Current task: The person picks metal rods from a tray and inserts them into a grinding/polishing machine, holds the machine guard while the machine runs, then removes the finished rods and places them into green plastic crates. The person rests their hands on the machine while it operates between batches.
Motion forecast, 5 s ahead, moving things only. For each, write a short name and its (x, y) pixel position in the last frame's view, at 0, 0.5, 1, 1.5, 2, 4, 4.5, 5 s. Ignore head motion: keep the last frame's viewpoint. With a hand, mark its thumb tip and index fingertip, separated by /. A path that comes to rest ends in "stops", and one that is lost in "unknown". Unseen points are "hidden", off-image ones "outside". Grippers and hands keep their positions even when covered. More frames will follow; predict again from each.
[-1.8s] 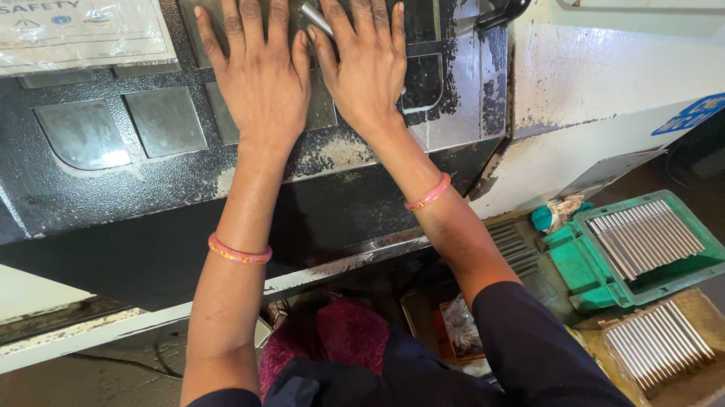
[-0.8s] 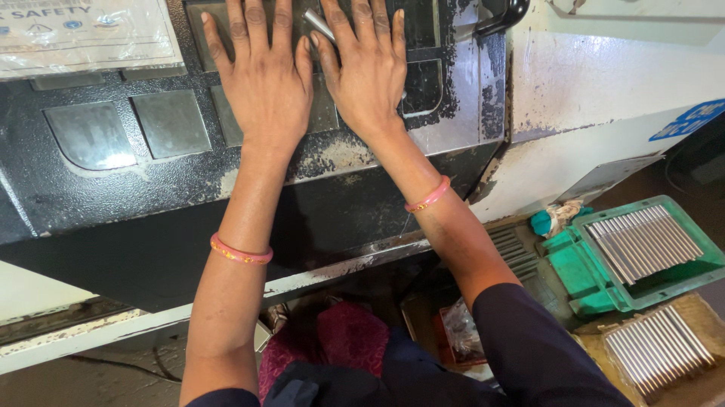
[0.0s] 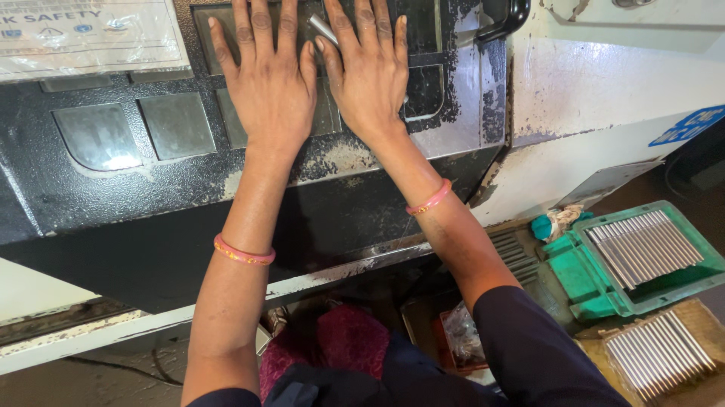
black sliding machine door with windows: (266, 149) (266, 149) (266, 149) (266, 149) (266, 149) hidden hidden (12, 215)
metal rod: (324, 29) (324, 30) (324, 31) (324, 31) (320, 29) (485, 238) (449, 216) (284, 78)
right hand: (322, 40)/outside (321, 41)/outside (322, 42)/outside (321, 42)/outside (320, 40)/outside (495, 214)/(490, 208) (443, 200)/(441, 195) (257, 58)/(246, 65)

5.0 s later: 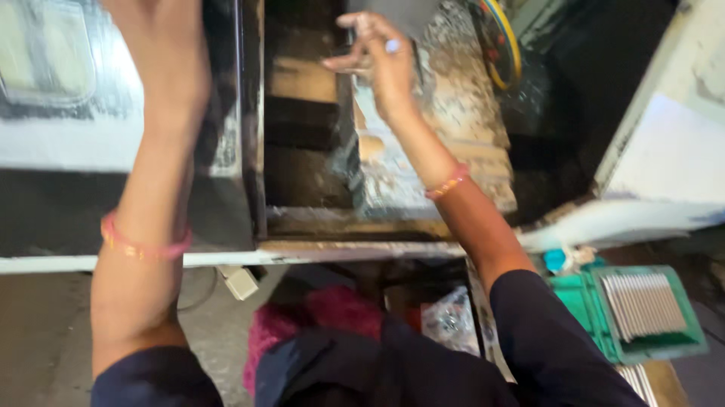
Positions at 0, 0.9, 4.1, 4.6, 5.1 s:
black sliding machine door with windows: (85, 130) outside (76, 42) (69, 59) (102, 24)
metal rod: (385, 47) hidden outside stops
left hand: outside (185, 60)/(121, 8) (120, 39)/outside (119, 153)/(140, 147) (142, 87)/(98, 65)
right hand: (368, 17)/(348, 18) outside outside outside outside

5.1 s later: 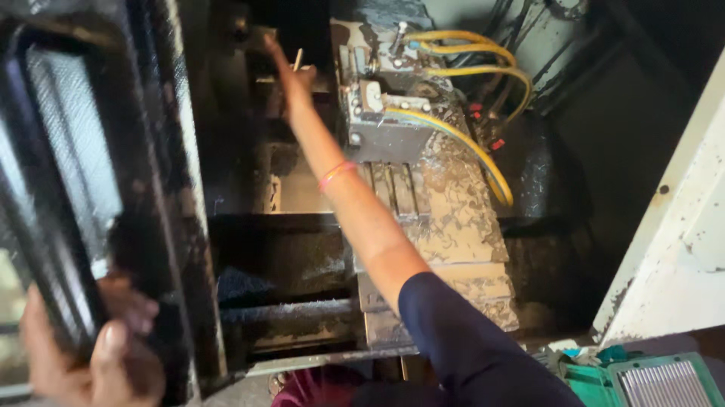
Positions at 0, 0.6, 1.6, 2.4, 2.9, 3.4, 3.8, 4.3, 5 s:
black sliding machine door with windows: (96, 203) (50, 340) (317, 306) hidden hidden (353, 227) stops
metal rod: (298, 61) hidden outside (630, 347) (531, 397) outside outside outside (384, 378)
small metal gauge block: hidden hidden outside outside outside hidden hidden hidden (348, 378)
left hand: (118, 315)/(82, 283) (158, 238)/(83, 189) (449, 232)/(402, 194) unknown
right hand: (261, 28)/(311, 49) (393, 53)/(398, 58) outside (598, 339)/(598, 330) (519, 402)/(521, 398) outside outside outside (390, 388)/(382, 383)

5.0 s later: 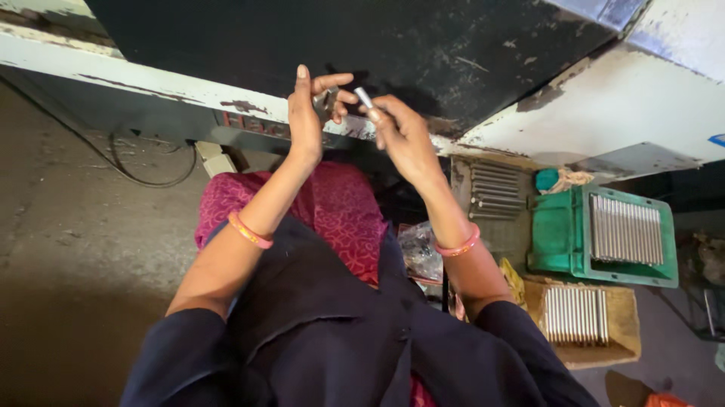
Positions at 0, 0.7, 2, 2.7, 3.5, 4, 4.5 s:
metal rod: (366, 101) (328, 101) (604, 246) hidden hidden hidden hidden
small metal gauge block: (326, 102) (326, 94) (471, 247) (485, 247) (485, 247) (485, 247) hidden
left hand: (298, 69)/(348, 79) (294, 63)/(341, 76) (480, 235)/(469, 247) (411, 192)/(413, 196) (377, 149)/(385, 156) (374, 69)/(390, 60) outside
right hand: (371, 110)/(362, 111) (338, 108)/(332, 114) (601, 254)/(609, 254) (634, 252)/(632, 253) (618, 214)/(610, 222) (534, 35)/(566, 32) outside

